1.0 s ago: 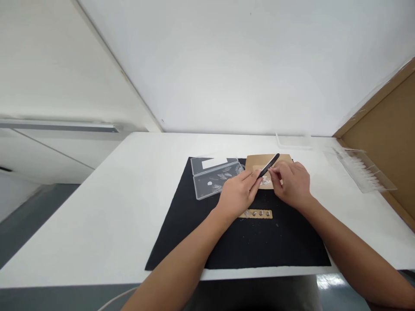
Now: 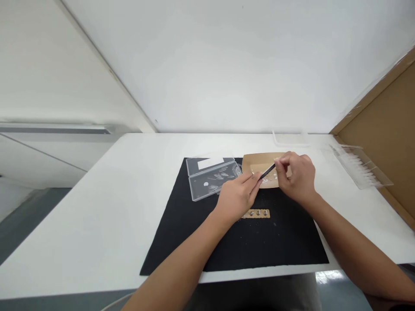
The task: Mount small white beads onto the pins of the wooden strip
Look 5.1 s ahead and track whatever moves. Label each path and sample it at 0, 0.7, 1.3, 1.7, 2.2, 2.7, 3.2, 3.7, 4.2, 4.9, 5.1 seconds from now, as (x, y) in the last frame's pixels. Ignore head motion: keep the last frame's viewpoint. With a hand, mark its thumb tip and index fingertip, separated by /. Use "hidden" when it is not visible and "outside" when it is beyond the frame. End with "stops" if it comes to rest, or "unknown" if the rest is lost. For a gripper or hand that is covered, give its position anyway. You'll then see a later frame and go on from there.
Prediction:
black nail file: (265, 173) (261, 168) (261, 169) (261, 168) (263, 170) (263, 170) (244, 160) (230, 163) (229, 172) stops
clear artificial nail tip: (275, 162) (275, 163) (273, 163) (275, 162) (277, 162) (273, 163) (269, 170) (265, 172) (261, 178) stops
left hand: (259, 181)/(261, 173) (256, 178)/(258, 169) (255, 178)/(258, 169) (254, 178)/(259, 170) (255, 180)/(260, 172) (256, 180)/(259, 171) (239, 169)/(241, 158) (233, 166)/(233, 165) (261, 184)/(263, 175) (258, 182)/(260, 182) (256, 182)/(257, 181)
right hand: (274, 165)/(278, 170) (276, 165)/(279, 169) (276, 165)/(277, 168) (277, 164)/(278, 168) (277, 163)/(279, 169) (276, 165)/(278, 170) (270, 171)/(274, 175) (266, 173)/(270, 177) (264, 177)/(266, 182) (263, 179)/(267, 184) (265, 177)/(269, 180)

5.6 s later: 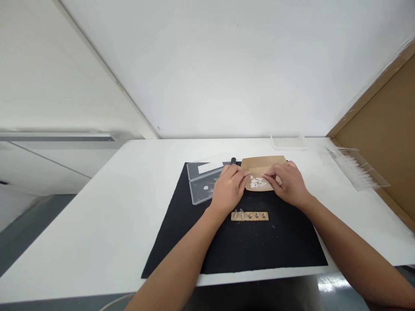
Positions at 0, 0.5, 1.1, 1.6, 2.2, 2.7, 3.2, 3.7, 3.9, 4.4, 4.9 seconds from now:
clear artificial nail tip: (262, 175) (257, 179) (260, 181) (258, 181) (259, 196) (258, 215) stops
left hand: (247, 175)/(250, 174) (254, 178)/(256, 177) (259, 183)/(258, 179) (261, 186)/(257, 179) (248, 177)/(248, 177) (242, 177)/(240, 182) stops
right hand: (264, 176)/(269, 179) (262, 180)/(270, 185) (261, 184)/(271, 191) (256, 190)/(261, 183) (257, 204)/(261, 194) (258, 226)/(262, 213) stops

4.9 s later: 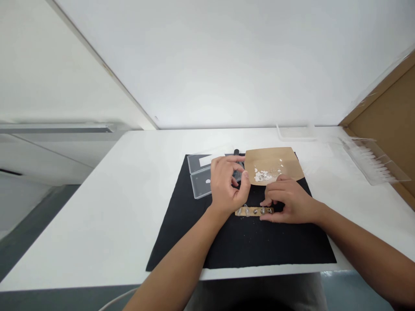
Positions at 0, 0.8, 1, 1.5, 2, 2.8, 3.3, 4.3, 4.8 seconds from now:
left hand: (245, 172)/(245, 175) (245, 172)/(245, 176) (245, 173)/(245, 176) (245, 172)/(244, 175) (245, 172)/(244, 174) (246, 173)/(244, 174) (246, 172)/(244, 174) (236, 164)/(235, 167) (234, 169)/(230, 166)
right hand: (262, 219)/(268, 208) (263, 218)/(268, 208) (262, 218)/(268, 208) (262, 219)/(268, 208) (262, 217)/(268, 207) (262, 215)/(268, 208) stops

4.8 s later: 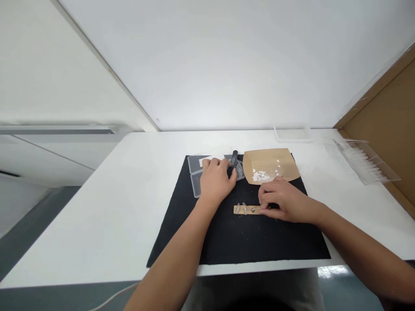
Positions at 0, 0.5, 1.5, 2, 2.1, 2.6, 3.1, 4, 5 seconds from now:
black nail file: (231, 168) (230, 164) (225, 172) (225, 172) (225, 172) (225, 172) (230, 165) (260, 170) (260, 168)
clear artificial nail tip: hidden hidden (233, 174) (263, 175) (263, 176) (268, 171) (274, 165) (272, 166) (265, 168)
left hand: (233, 169)/(229, 166) (231, 170)/(232, 170) (232, 172)/(233, 174) (260, 179)/(263, 178) (262, 179)/(264, 180) (247, 168)/(249, 162) (231, 168)/(225, 164) (257, 175)/(259, 168) (259, 173)/(259, 171)
right hand: (261, 211)/(267, 211) (261, 211)/(267, 212) (265, 193)/(267, 194) (264, 182)/(264, 175) (264, 182)/(264, 177) (273, 172)/(274, 173) (276, 166)/(275, 166) (274, 170)/(277, 173) (270, 167)/(273, 175)

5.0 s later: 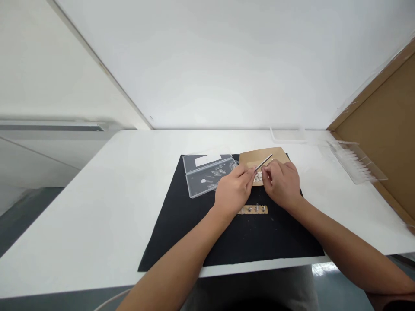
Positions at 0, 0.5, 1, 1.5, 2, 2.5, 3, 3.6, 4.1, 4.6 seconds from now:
black nail file: (257, 168) (257, 166) (258, 169) (257, 168) (257, 167) (256, 163) (252, 160) (254, 162) (260, 165) (259, 166)
clear artificial nail tip: (262, 168) (264, 162) (263, 167) (258, 170) (260, 167) (267, 167) (264, 170) (261, 173) (265, 176) (261, 178)
left hand: (256, 173)/(256, 171) (255, 172)/(255, 172) (256, 173)/(256, 175) (255, 173)/(255, 175) (256, 173)/(255, 173) (253, 170)/(252, 164) (249, 172)/(257, 169) (259, 174)/(263, 171) (263, 176)/(265, 181) (258, 178)/(260, 178)
right hand: (266, 167)/(270, 175) (266, 166)/(270, 174) (265, 167)/(270, 174) (264, 168)/(268, 175) (264, 167)/(269, 174) (269, 167)/(274, 172) (265, 170)/(273, 176) (263, 177)/(268, 184) (263, 175)/(267, 174) (261, 179)/(262, 175)

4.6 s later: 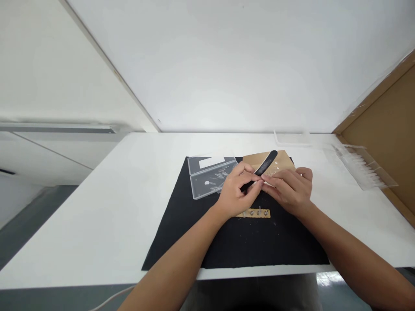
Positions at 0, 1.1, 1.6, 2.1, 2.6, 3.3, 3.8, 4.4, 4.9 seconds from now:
black nail file: (261, 169) (241, 160) stops
clear artificial nail tip: (263, 181) (269, 209) (268, 213) (268, 212) (274, 209) (279, 211) (278, 211) (267, 213) (267, 210)
left hand: (261, 181)/(263, 181) (244, 173)/(245, 171) stops
right hand: (263, 182)/(265, 178) (266, 217)/(272, 204) (264, 224)/(272, 210) (264, 221)/(270, 208) (274, 217)/(274, 207) (278, 221)/(280, 208) (279, 214)/(283, 210) (269, 217)/(268, 213) (271, 212)/(269, 213)

